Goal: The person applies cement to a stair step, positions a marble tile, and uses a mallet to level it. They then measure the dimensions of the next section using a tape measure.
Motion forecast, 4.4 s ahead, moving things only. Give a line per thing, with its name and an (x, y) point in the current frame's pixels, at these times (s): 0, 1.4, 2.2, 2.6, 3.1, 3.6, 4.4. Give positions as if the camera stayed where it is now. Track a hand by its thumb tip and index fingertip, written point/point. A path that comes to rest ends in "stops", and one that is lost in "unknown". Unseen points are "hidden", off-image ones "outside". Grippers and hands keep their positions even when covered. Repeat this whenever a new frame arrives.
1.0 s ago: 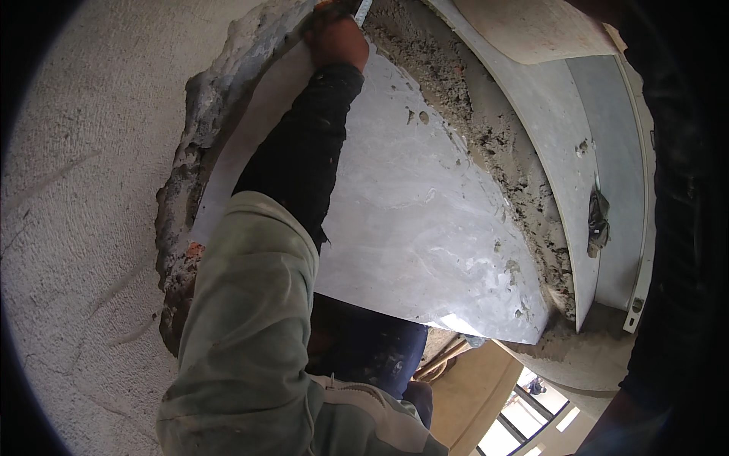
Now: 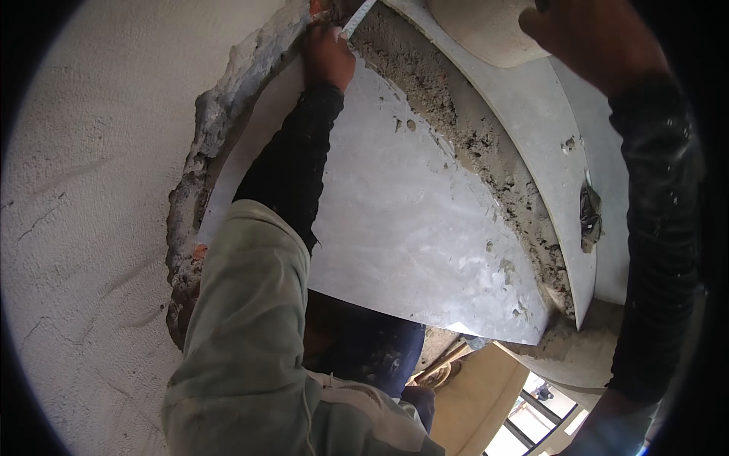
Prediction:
yellow and black tape measure: (543, 6) (459, 280) stops
rubber mallet with wooden handle: (458, 352) (449, 336) (658, 317) (642, 199) (483, 124) (397, 75) (418, 30)
left hand: (341, 41)/(340, 32) (420, 243)/(445, 238) (322, 117)/(296, 77) (323, 106)/(300, 71) (330, 100)/(308, 67) (307, 98)/(300, 88) (301, 99)/(301, 89)
right hand: (570, 43)/outside (429, 345)/(437, 347) (573, 312)/(542, 279) (477, 163)/(444, 161) (413, 173)/(413, 179) (397, 148)/(407, 155) (408, 135)/(411, 147)

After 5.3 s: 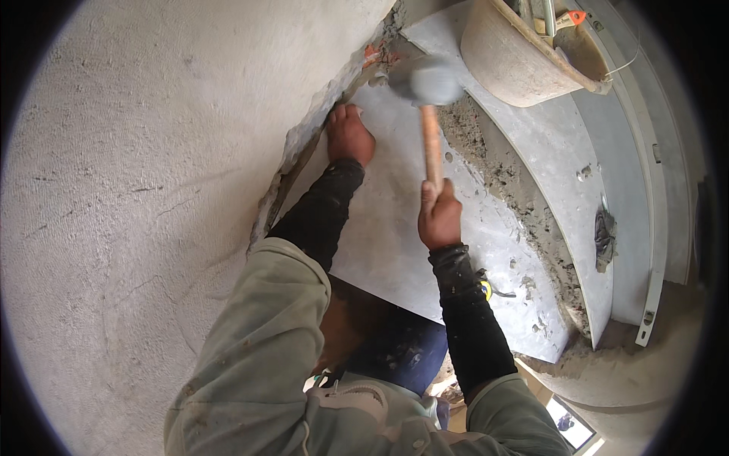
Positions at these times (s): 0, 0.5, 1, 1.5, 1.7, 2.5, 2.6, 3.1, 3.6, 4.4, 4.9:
yellow and black tape measure: (485, 290) (485, 290) (485, 290) (485, 290) (485, 290) (484, 297) (481, 298) (472, 350) (440, 372) (611, 317) (579, 166)
rubber mallet with wooden handle: (429, 114) (452, 92) (409, 110) (423, 142) (411, 144) (520, 316) (519, 309) (524, 318) stops
left hand: (358, 124)/(359, 113) (354, 124)/(355, 112) (353, 123)/(353, 110) (352, 122)/(350, 108) (353, 118)/(351, 103) (458, 310)/(489, 275) (458, 309)/(490, 278) (459, 359)/(456, 346) (420, 379)/(416, 361) (407, 143)/(412, 140) (399, 93)/(393, 87)
right hand: (429, 180)/(436, 187) (427, 172)/(431, 184) (411, 184)/(424, 197) (419, 210)/(432, 222) (420, 208)/(431, 221) (500, 355)/(504, 360) (501, 349)/(506, 353) (440, 375)/(474, 339) (430, 384)/(429, 358) (603, 323)/(622, 282) (575, 179)/(586, 129)

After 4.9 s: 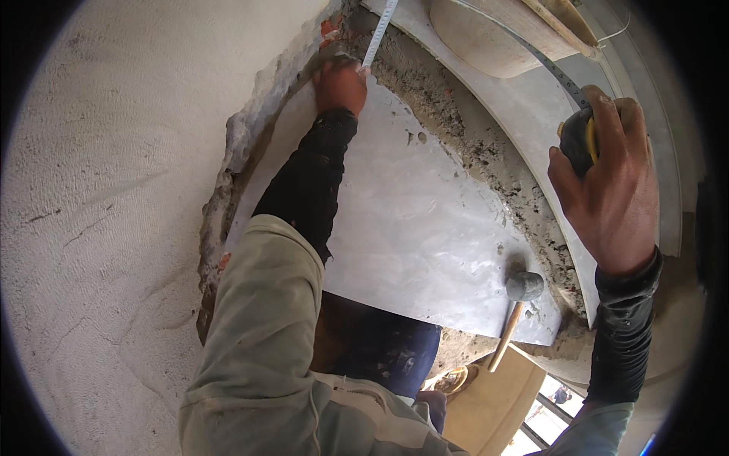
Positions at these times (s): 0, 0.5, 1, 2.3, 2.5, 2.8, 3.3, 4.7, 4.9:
yellow and black tape measure: (580, 140) (573, 115) (568, 112) (572, 105) (570, 103) (571, 105) (567, 102) (548, 397) (544, 394)
left hand: (364, 72)/(357, 67) (361, 65)/(355, 58) (357, 60)/(350, 54) (347, 58)/(343, 49) (345, 55)/(340, 47) (345, 55)/(340, 46) (344, 55)/(339, 45) (551, 307)/(549, 302) (552, 307)/(550, 301)
right hand: (581, 154)/(592, 96) (576, 127)/(580, 70) (572, 123)/(575, 70) (581, 121)/(576, 59) (579, 116)/(574, 56) (577, 121)/(574, 58) (574, 119)/(571, 59) (557, 406)/(573, 400) (552, 405)/(570, 399)

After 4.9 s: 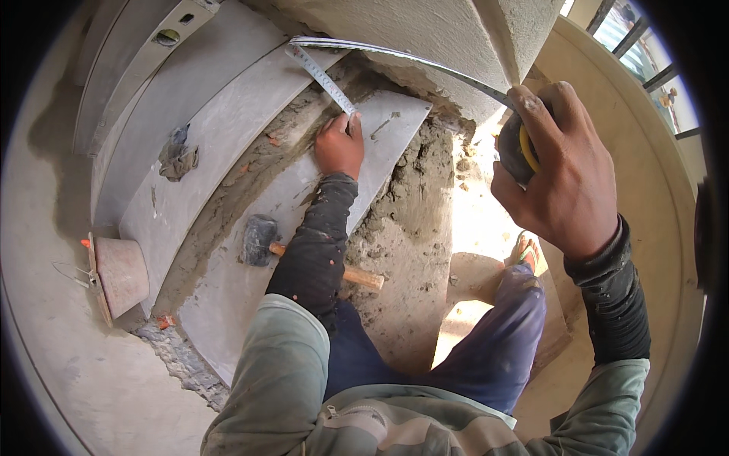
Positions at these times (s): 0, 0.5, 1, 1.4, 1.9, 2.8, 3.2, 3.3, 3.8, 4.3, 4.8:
yellow and black tape measure: (519, 147) (508, 151) (514, 160) (519, 295) (408, 288) (287, 372) stops
rubber mallet with wooden handle: (282, 251) (282, 251) (282, 251) (282, 251) (282, 251) (155, 285) (181, 299) (138, 306) (163, 326) (193, 307) (150, 323)
left hand: (357, 117)/(351, 118) (356, 115)/(349, 120) (353, 118)/(347, 122) (353, 297)/(361, 287) (265, 327)/(242, 315) (205, 308)/(192, 308) (202, 307)/(190, 306) (201, 308)/(190, 306) (198, 306)/(187, 304) (191, 309)/(183, 306) (192, 313)/(184, 309)
right hand: (523, 163)/(517, 95) (512, 168)/(513, 104) (512, 179)/(516, 124) (507, 329)/(502, 273) (399, 308)/(391, 282) (199, 344)/(214, 321) (205, 332)/(215, 324) (179, 351)/(192, 339) (192, 352)/(201, 337) (210, 334)/(222, 326) (190, 356)/(204, 340)

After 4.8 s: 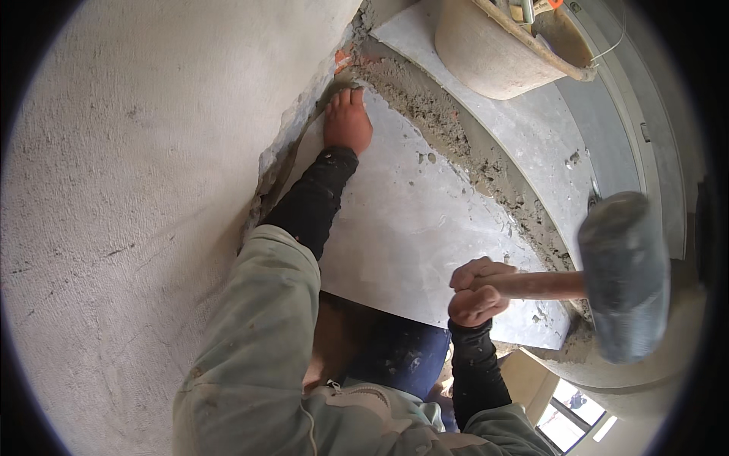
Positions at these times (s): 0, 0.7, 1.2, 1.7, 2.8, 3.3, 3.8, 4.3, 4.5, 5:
rubber mallet with wooden handle: (575, 285) (450, 221) (415, 195) (527, 171) (528, 179) (454, 134) (557, 172) (438, 160) (419, 174) (520, 266)
left hand: (361, 109)/(361, 91) (359, 106)/(361, 91) (357, 107)/(358, 91) (365, 121)/(350, 103) (381, 198)/(345, 143) (377, 198)/(343, 143) (375, 198)/(339, 141) (378, 197)/(343, 140) (373, 194)/(339, 138) (418, 242)/(393, 197)
right hand: (478, 281)/(470, 269) (446, 277)/(455, 276) (428, 251)/(441, 256) (485, 278)/(480, 272) (456, 233)/(453, 230) (447, 219)/(450, 227) (453, 227)/(458, 225) (428, 237)/(440, 241) (420, 245)/(434, 251) (476, 330)/(486, 318)

